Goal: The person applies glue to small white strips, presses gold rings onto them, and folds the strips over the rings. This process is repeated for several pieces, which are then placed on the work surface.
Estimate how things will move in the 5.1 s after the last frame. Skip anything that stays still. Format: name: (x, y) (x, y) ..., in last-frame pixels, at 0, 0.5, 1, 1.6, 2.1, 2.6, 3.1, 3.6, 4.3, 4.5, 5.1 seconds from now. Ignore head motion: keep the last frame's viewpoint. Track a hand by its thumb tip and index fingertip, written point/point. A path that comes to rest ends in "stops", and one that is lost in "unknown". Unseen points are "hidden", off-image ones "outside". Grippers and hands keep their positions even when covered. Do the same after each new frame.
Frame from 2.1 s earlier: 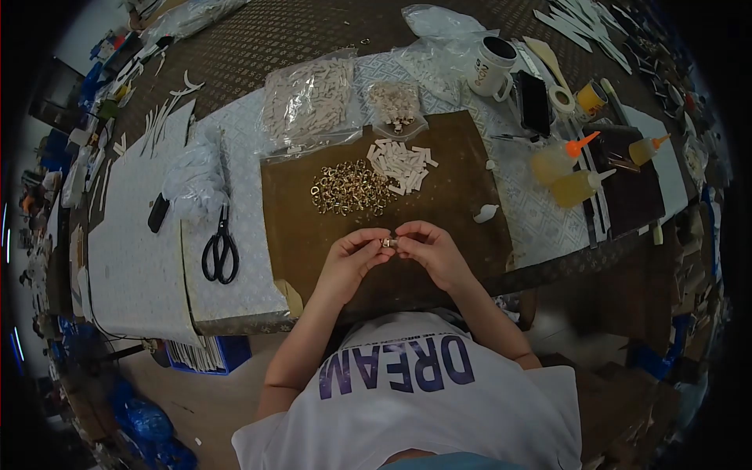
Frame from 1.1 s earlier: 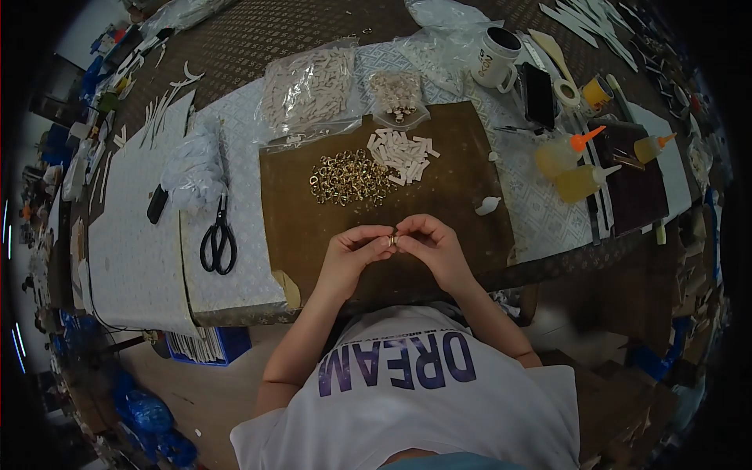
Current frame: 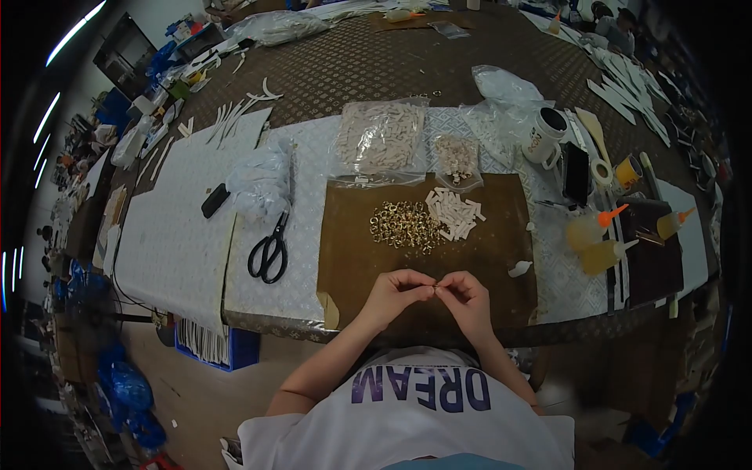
small white glue bottle: (519, 269) (519, 269) (484, 294) (470, 301) (467, 301) (466, 301) (500, 282) (517, 264) stops
gold ring with folded white strip: (435, 287) (436, 284) (442, 289) (440, 292) (438, 297) (440, 297) (438, 292) (441, 296) (438, 296) (436, 296) (401, 279)
left hand: (428, 291)/(431, 282) (427, 285)/(429, 278) (433, 289)/(436, 281) (433, 293)/(437, 285) (433, 297)/(436, 291) (433, 298)/(436, 290) (429, 291)/(432, 285) (434, 295)/(436, 289) (433, 295)/(420, 292) (430, 293)/(414, 294) (405, 280)/(389, 289)
right hand: (440, 290)/(444, 285) (524, 282)/(538, 275) (479, 304)/(484, 284) (466, 311)/(472, 289) (464, 313)/(469, 291) (467, 312)/(469, 292) (495, 293)/(495, 271) (509, 269)/(518, 255) (511, 264)/(519, 253) (508, 266)/(522, 250) (460, 239)/(461, 235)

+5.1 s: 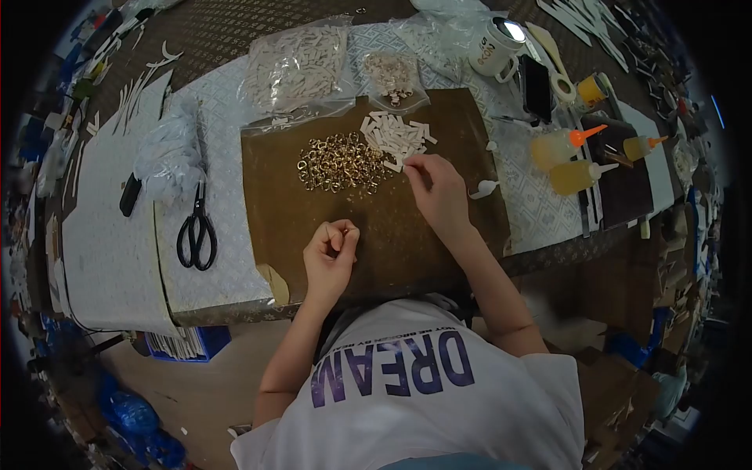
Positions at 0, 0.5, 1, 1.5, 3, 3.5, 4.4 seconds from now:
gold ring with folded white strip: (348, 231) (341, 235) (337, 235) (333, 231) hidden hidden (312, 203)
small white strip: hidden (385, 146) (417, 221) (430, 233) hidden hidden (384, 225)
left hand: (353, 231)/(336, 247) (349, 236)/(332, 251) (347, 239)/(329, 256) (345, 233)/(329, 255) (340, 246)/(332, 258) (392, 247)/(395, 237) (308, 208)/(308, 200)
right hand: (412, 171)/(412, 166) (390, 143)/(394, 138) (425, 226)/(425, 222) (436, 234)/(439, 230) (369, 231)/(372, 234) (405, 234)/(413, 239) (393, 229)/(384, 225)

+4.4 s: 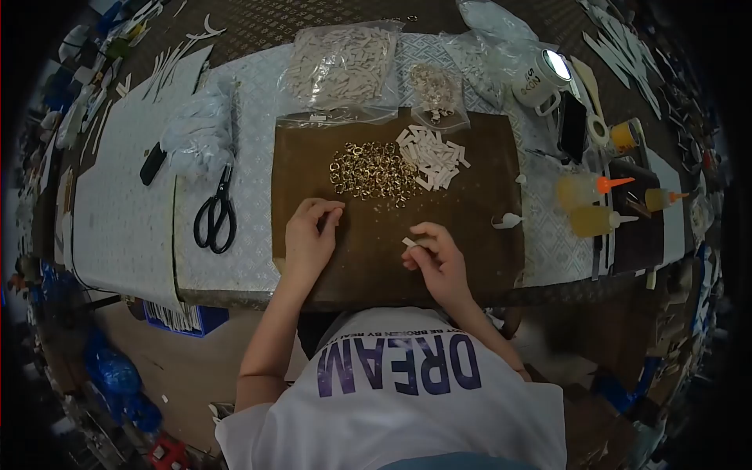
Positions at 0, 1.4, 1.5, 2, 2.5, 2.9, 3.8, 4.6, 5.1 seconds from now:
small white glue bottle: (510, 221) (510, 221) (510, 221) (510, 221) (509, 219) (456, 254) (440, 257) (471, 241) (443, 254)
left hand: (335, 212)/(337, 204) (397, 240)/(402, 232) (397, 243)/(401, 231) (408, 250)/(410, 237) (408, 241)/(409, 230) (399, 242)/(401, 230) (396, 252)/(400, 242) (390, 245)/(394, 236) (394, 248)/(397, 237)
right hand: (416, 248)/(408, 242) (417, 244)/(414, 237) (417, 246)/(416, 240) (423, 252)/(423, 246) (500, 222)/(510, 205) (449, 265)/(461, 238) (439, 270)/(443, 246) (471, 251)/(470, 233) (438, 262)/(445, 242)

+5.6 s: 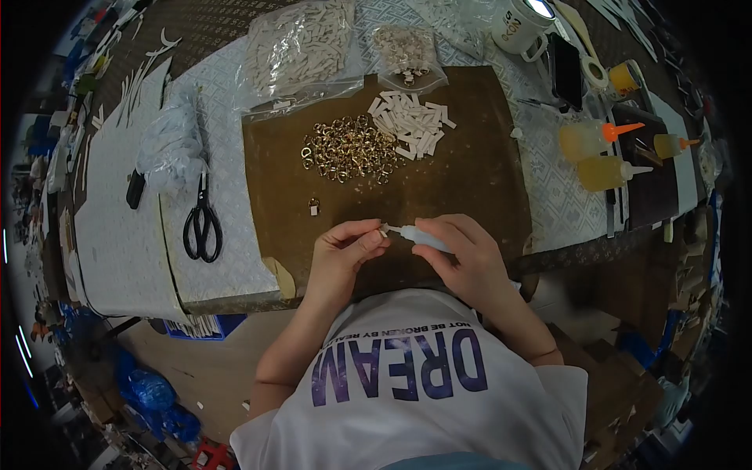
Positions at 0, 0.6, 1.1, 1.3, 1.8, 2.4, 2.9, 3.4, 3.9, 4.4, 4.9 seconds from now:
small white glue bottle: (422, 237) (503, 185) (509, 181) stops
small white strip: (383, 234) (389, 233) (387, 232) (386, 232) (378, 229) hidden hidden hidden (296, 226) (318, 223) (296, 203)
gold ring clasp: (384, 228) (387, 230) (385, 229) (383, 228) (364, 230) (343, 231) (337, 230) (338, 228) (295, 224) (318, 218) (299, 209)
left hand: (373, 234)/(377, 222) (377, 233)/(379, 223) (380, 233)/(379, 225) (379, 232)/(376, 222) (372, 227)/(355, 218) (354, 230)/(330, 228) (348, 230)/(323, 231) (347, 230)/(324, 234) (303, 223)/(281, 232) (321, 228)/(291, 224) (291, 207)/(288, 201)
right hand: (423, 251)/(423, 223) (496, 198)/(500, 175) (501, 189)/(508, 171) (501, 189)/(508, 171) (495, 188)/(513, 168) (411, 157)/(413, 153) (413, 157)/(417, 152) (420, 163)/(421, 156) (401, 171)/(404, 160) stops

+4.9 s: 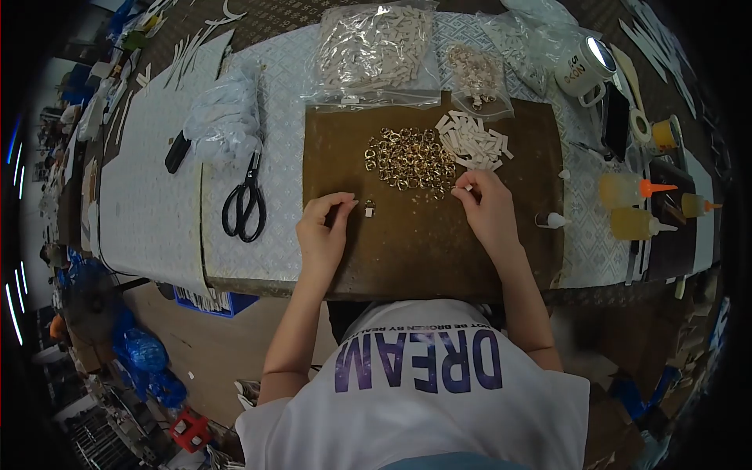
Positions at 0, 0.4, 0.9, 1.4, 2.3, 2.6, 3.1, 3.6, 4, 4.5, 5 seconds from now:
small white glue bottle: (556, 221) (556, 221) (556, 221) (556, 221) (556, 221) (556, 221) (556, 221) (556, 221) (556, 221) (554, 223) (487, 257)
gold ring clasp: (357, 208) (343, 198) stops
small white strip: (469, 188) (452, 205) (428, 229) (425, 241) (429, 245) (428, 247) (429, 252) (438, 252) (445, 247) (445, 232) (446, 241)
gold ring clasp: (455, 188) (421, 220) (408, 229) (419, 239) (428, 240) (429, 244) (433, 252) (438, 248) (448, 241) (444, 228) (448, 236)
left hand: (348, 204)/(346, 198) (407, 236)/(410, 223) (394, 231)/(402, 219) (407, 241)/(415, 232) (416, 245)/(421, 236) (419, 252)/(423, 239) (419, 250)/(432, 239) (432, 250)/(435, 239) (436, 248)/(440, 236) (434, 230)/(436, 219) (437, 240)/(439, 226)
right hand: (458, 190)/(464, 183) (427, 225)/(425, 222) (440, 233)/(434, 224) (434, 243)/(433, 238) (440, 246)/(439, 241) (439, 248)/(439, 243) (443, 256)/(442, 249) (444, 256)/(447, 253) (469, 248)/(473, 245) (539, 226)/(549, 208) (486, 269)/(495, 244)

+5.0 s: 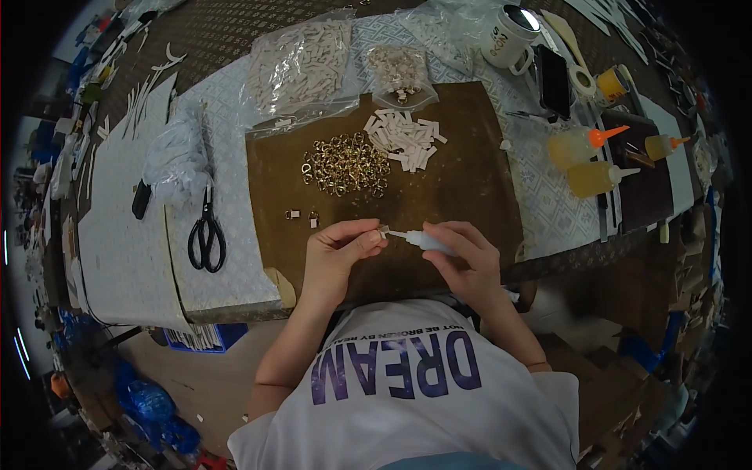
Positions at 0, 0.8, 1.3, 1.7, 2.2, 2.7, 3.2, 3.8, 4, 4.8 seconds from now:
small white glue bottle: (425, 241) (418, 248) (471, 206) (487, 192) stops
small white strip: (383, 235) (384, 246) (383, 241) (383, 242) hidden hidden hidden hidden hidden (343, 233)
gold ring clasp: (384, 229) (384, 239) (379, 238) (381, 237) (369, 237) (358, 236) hidden hidden hidden (339, 232)
left hand: (373, 235)/(375, 222) (375, 246)/(377, 233) (372, 242)/(372, 231) (375, 243)/(374, 232) (371, 236)/(364, 231) (366, 234)/(348, 233) (367, 233)/(349, 231) (363, 237)/(341, 236) (355, 240)/(331, 240) (350, 234)/(324, 239)
right hand: (428, 254)/(429, 227) (425, 264)/(421, 237) (471, 222)/(464, 197) (478, 202)/(487, 182) (486, 194)/(511, 181) (401, 165)/(407, 156) (392, 158)/(398, 145) (395, 155)/(400, 149) (406, 159)/(406, 151) (394, 224)/(385, 219)

